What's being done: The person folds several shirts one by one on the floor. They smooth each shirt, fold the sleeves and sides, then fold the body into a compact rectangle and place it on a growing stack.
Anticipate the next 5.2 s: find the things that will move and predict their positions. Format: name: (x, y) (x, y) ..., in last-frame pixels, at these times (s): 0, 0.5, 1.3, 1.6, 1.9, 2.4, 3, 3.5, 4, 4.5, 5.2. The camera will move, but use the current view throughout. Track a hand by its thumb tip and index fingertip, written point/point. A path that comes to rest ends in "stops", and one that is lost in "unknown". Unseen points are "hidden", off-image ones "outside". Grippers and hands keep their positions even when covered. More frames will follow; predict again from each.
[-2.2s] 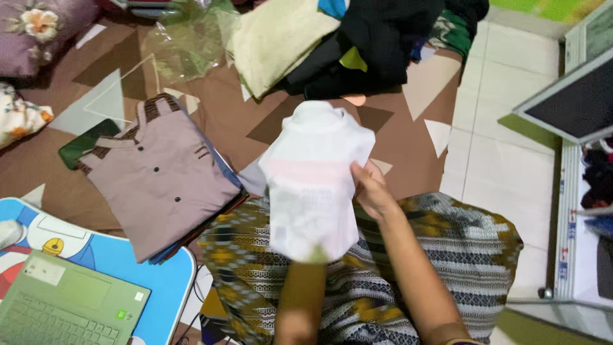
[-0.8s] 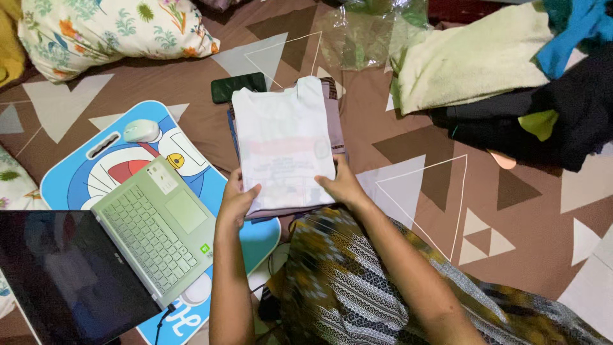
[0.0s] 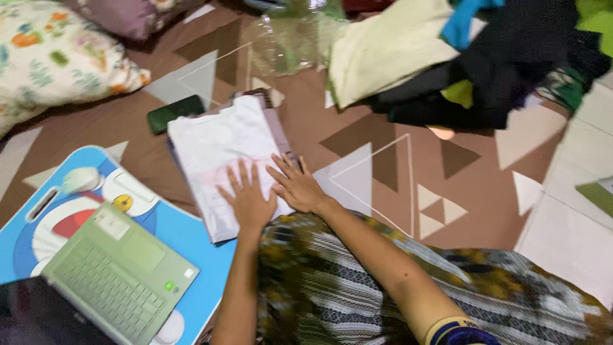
black trousers: (527, 48) (527, 48) (527, 48) (527, 48) (509, 59) (448, 179) (484, 194) (476, 202) (472, 208) (426, 252) (437, 257)
yellow sock: (458, 93) (458, 93) (458, 93) (458, 93) (458, 93) (401, 235) (398, 237) (354, 142) (304, 89) stops
left hand: (276, 187)/(254, 163) (378, 189)/(354, 166) (409, 199)/(401, 177) (410, 198)/(403, 176) (409, 201)/(401, 178) (415, 205)/(404, 179) (411, 201)/(407, 214) (362, 157)/(343, 151) (420, 210)/(405, 207) (432, 210)/(430, 193) (451, 223)/(440, 196)
right hand: (277, 189)/(270, 167) (409, 207)/(418, 185) (560, 205)/(589, 205) (471, 122)/(528, 79) (495, 101)/(501, 87) (448, 253)/(451, 233) (509, 274)/(497, 253) (498, 271)/(483, 250) (481, 270)/(461, 257) (451, 280)/(417, 273) outside/(548, 296)

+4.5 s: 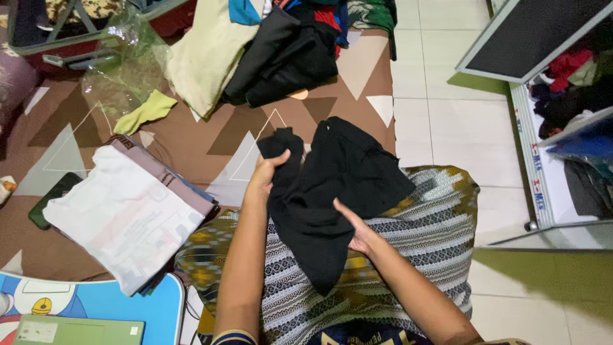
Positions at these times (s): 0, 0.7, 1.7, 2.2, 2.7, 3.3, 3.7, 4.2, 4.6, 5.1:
black trousers: (330, 192) (339, 190) (340, 155) (330, 77) (265, 125) (282, 162) (278, 156) (282, 157) (279, 155) (295, 152)
left hand: (289, 154)/(286, 142) (319, 157)/(308, 142) (391, 100)/(381, 69) outside (166, 71)/(115, 55) (250, 175)/(230, 162) (253, 172)/(232, 161) (238, 180)/(211, 170) (225, 174)/(201, 171) (231, 175)/(219, 171)
right hand: (337, 200)/(319, 209) (403, 199)/(378, 170) (359, 194)/(376, 159) (454, 118)/(451, 93) (446, 59)/(441, 52) (389, 156)/(387, 149) unknown

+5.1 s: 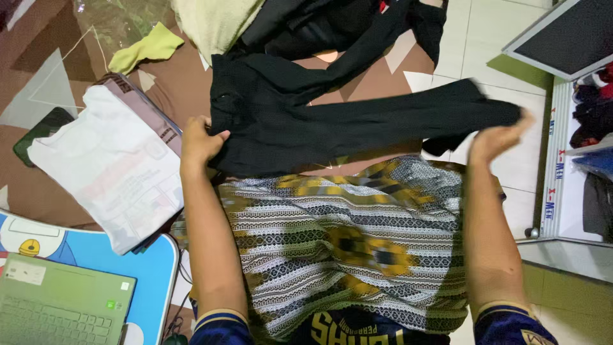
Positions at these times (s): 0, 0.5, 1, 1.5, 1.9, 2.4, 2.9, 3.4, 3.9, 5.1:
black trousers: (302, 117) (316, 124) (314, 120) (313, 118) (312, 119) (310, 111) (313, 116) (297, 120) (302, 132) (305, 120)
left hand: (227, 135)/(213, 128) (248, 161)/(241, 153) (253, 115)/(238, 118) (255, 114)/(247, 90) (232, 95)/(246, 110) (216, 96)/(201, 90) (254, 162)/(225, 128) (212, 166)/(209, 151) (217, 177)/(207, 146) (246, 110)/(238, 93)
right hand: (508, 125)/(525, 104) (508, 118)/(513, 109) (495, 124)/(489, 122) (494, 122)/(488, 122) (488, 120)/(483, 117) (523, 124)/(520, 120) (485, 125)/(494, 111) (476, 137)/(477, 122) (493, 141)/(513, 120) (428, 63)/(438, 53)

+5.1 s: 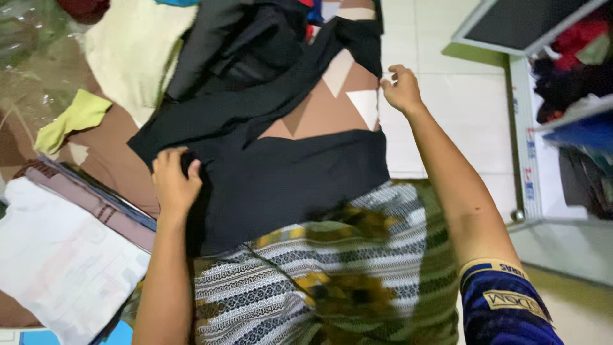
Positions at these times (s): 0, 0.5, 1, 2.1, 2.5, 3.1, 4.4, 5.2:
black trousers: (263, 163) (250, 157) (244, 135) (274, 174) (279, 169) (324, 139) (278, 153) (282, 150)
left hand: (197, 167)/(185, 151) (177, 133)/(144, 94) (100, 99)/(80, 94) (265, 240)/(267, 193) (239, 214)/(252, 186) (272, 241)/(273, 193) (168, 177)/(130, 164) (275, 201)/(269, 181)
right hand: (382, 81)/(391, 69) (417, 46)/(413, 36) (476, 18)/(474, 4) (343, 218)/(344, 224) (344, 187)/(322, 185) (494, 110)/(478, 85) (465, 127)/(461, 115) (447, 119)/(442, 112)

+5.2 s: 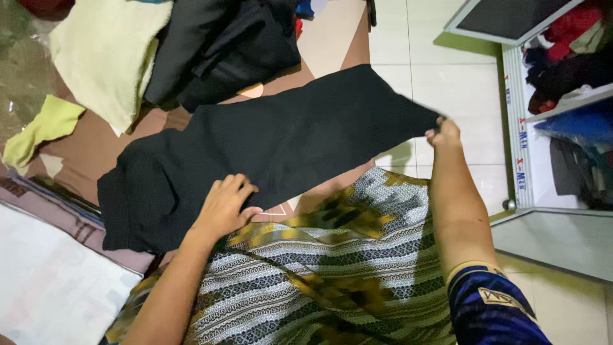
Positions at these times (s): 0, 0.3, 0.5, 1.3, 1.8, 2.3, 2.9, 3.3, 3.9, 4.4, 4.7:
black trousers: (268, 153) (267, 145) (267, 139) (233, 156) (233, 162) (244, 152) (248, 159) (292, 162) (289, 157) (222, 198) (222, 187)
left hand: (260, 213)/(254, 190) (284, 213)/(278, 169) (280, 179)/(274, 153) (251, 154)/(245, 149) (275, 105)/(261, 86) (337, 64)/(324, 68) (339, 177)/(324, 141) (319, 186)/(306, 156) (231, 156)/(199, 146) (214, 148)/(250, 132) (175, 181)/(152, 177)
right hand: (441, 115)/(436, 107) (460, 87)/(459, 73) (419, 97)/(422, 74) (361, 145)/(350, 125) (370, 146)/(374, 139) (388, 159)/(395, 162) (361, 146)/(366, 141) (426, 149)/(432, 144) (429, 137)/(429, 130) (267, 203)/(270, 196) (175, 269)/(170, 240)

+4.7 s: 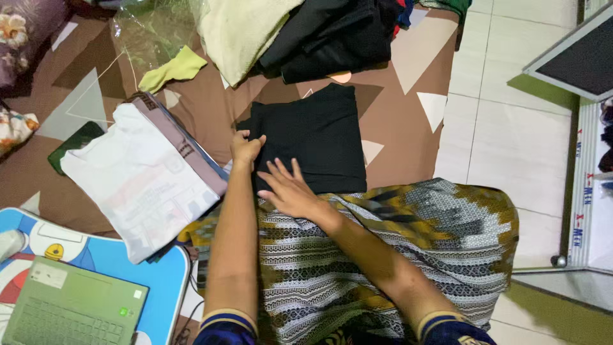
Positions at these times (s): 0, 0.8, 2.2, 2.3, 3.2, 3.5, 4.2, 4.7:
left hand: (266, 134)/(247, 128) (318, 103)/(327, 93) (273, 141)/(247, 123) (269, 155)/(251, 140) (271, 195)/(274, 138) (269, 184)/(259, 159) (262, 185)/(264, 174) (255, 185)/(251, 175)
right hand: (260, 194)/(259, 172) (366, 173)/(365, 159) (367, 169)/(362, 167) (364, 171)/(359, 170) (333, 199)/(321, 173) (327, 195)/(317, 178) (317, 190)/(321, 186) (315, 190)/(310, 186)

